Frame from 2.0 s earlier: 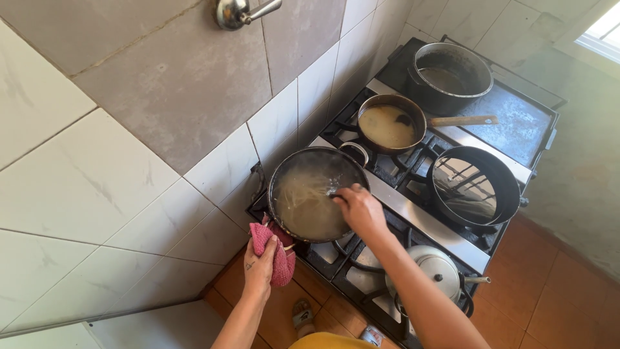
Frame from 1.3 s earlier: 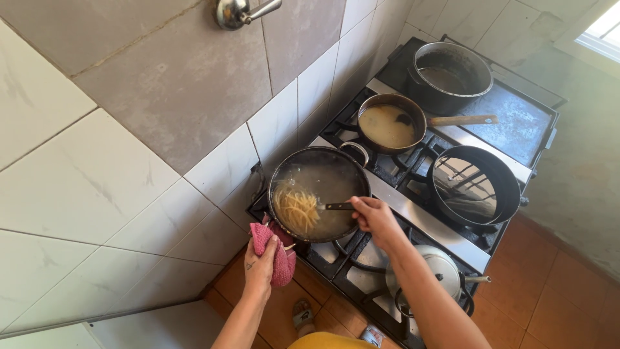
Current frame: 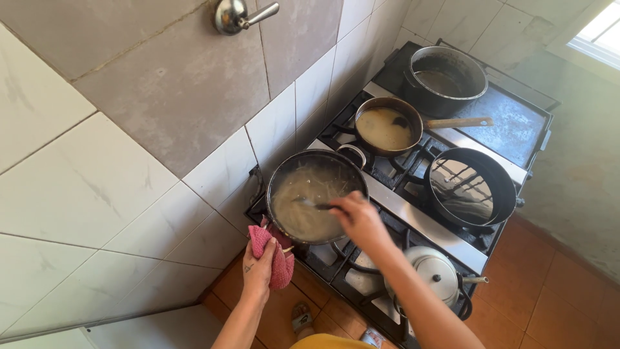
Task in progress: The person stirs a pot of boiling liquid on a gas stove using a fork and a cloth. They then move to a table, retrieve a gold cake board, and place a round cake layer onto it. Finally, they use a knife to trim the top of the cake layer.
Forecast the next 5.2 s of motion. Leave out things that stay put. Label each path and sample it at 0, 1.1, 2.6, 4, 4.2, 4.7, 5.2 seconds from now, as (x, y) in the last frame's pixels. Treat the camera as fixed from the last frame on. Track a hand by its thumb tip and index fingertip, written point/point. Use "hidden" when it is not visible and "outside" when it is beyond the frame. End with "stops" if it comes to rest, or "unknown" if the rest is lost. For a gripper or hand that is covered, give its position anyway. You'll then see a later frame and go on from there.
black-handled metal fork: (318, 206) (339, 208) (316, 223) (347, 231) (348, 234) (360, 250) outside
pink cloth: (273, 255) (273, 255) (273, 256) (272, 255) (271, 255) (272, 262) outside
left hand: (273, 239)/(267, 236) (273, 239)/(266, 234) (273, 239)/(269, 234) (273, 237)/(267, 232) (273, 237)/(266, 231) (274, 241)/(264, 240) outside
right hand: (334, 211)/(331, 204) (347, 208)/(347, 205) (328, 216)/(330, 217) (367, 259)/(368, 248) (367, 264)/(368, 251) (384, 283)/(377, 273) outside

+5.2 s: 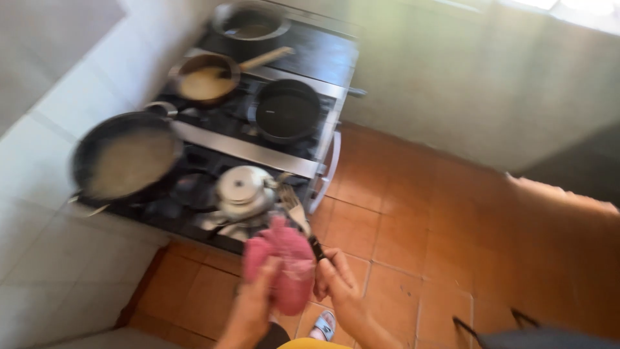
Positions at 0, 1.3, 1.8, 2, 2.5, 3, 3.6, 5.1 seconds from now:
black-handled metal fork: (307, 233) outside outside outside outside outside outside outside
pink cloth: (281, 265) outside outside outside outside outside outside outside
left hand: (279, 261)/(288, 263) outside outside outside outside outside outside unknown
right hand: (325, 262)/(319, 266) outside outside outside outside outside outside outside

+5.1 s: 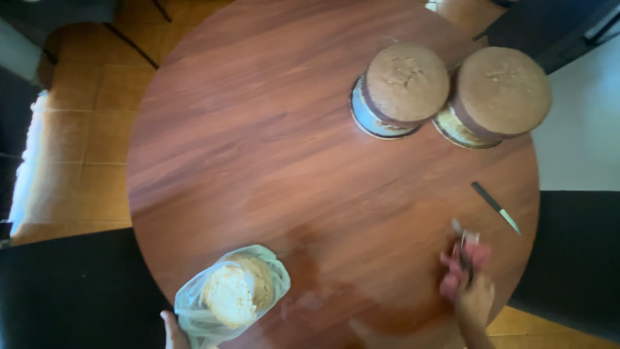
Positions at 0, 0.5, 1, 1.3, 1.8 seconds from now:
black-handled metal fork: (463, 248) (325, 215) (266, 201) (271, 206) (283, 211)
pink cloth: (463, 265) (327, 232) (275, 203) (275, 208) (285, 211)
right hand: (456, 273)/(460, 266) (318, 235)/(322, 229) (293, 213)/(289, 200) (297, 223)/(299, 200) (384, 323)/(381, 304)

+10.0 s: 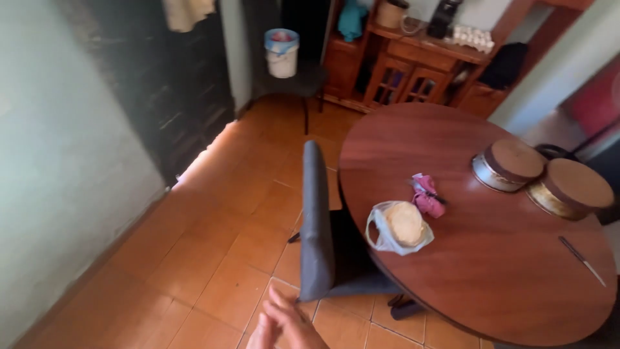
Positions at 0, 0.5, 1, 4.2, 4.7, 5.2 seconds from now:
left hand: (262, 309)/(261, 307) (233, 206)/(239, 192) (244, 88)/(263, 99) outside outside outside
right hand: (304, 312)/(272, 315) (244, 176)/(245, 162) (236, 118)/(239, 106) unknown

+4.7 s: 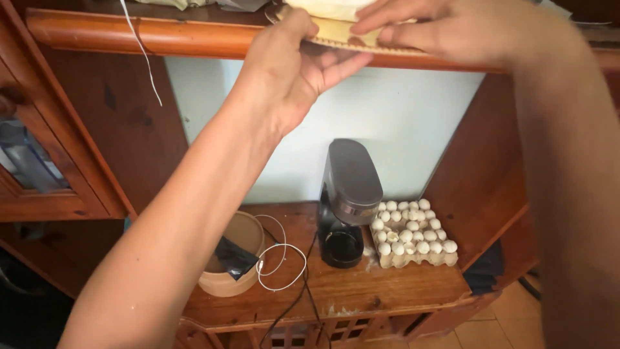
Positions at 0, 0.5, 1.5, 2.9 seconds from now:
round gold cake board: (351, 31) (362, 52) (284, 263) hidden
left hand: (317, 35)/(335, 14) (293, 67)/(308, 60) (227, 326)/(220, 289) unknown
right hand: (383, 31)/(358, 30) (348, 10)/(343, 12) (324, 193)/(330, 176) outside

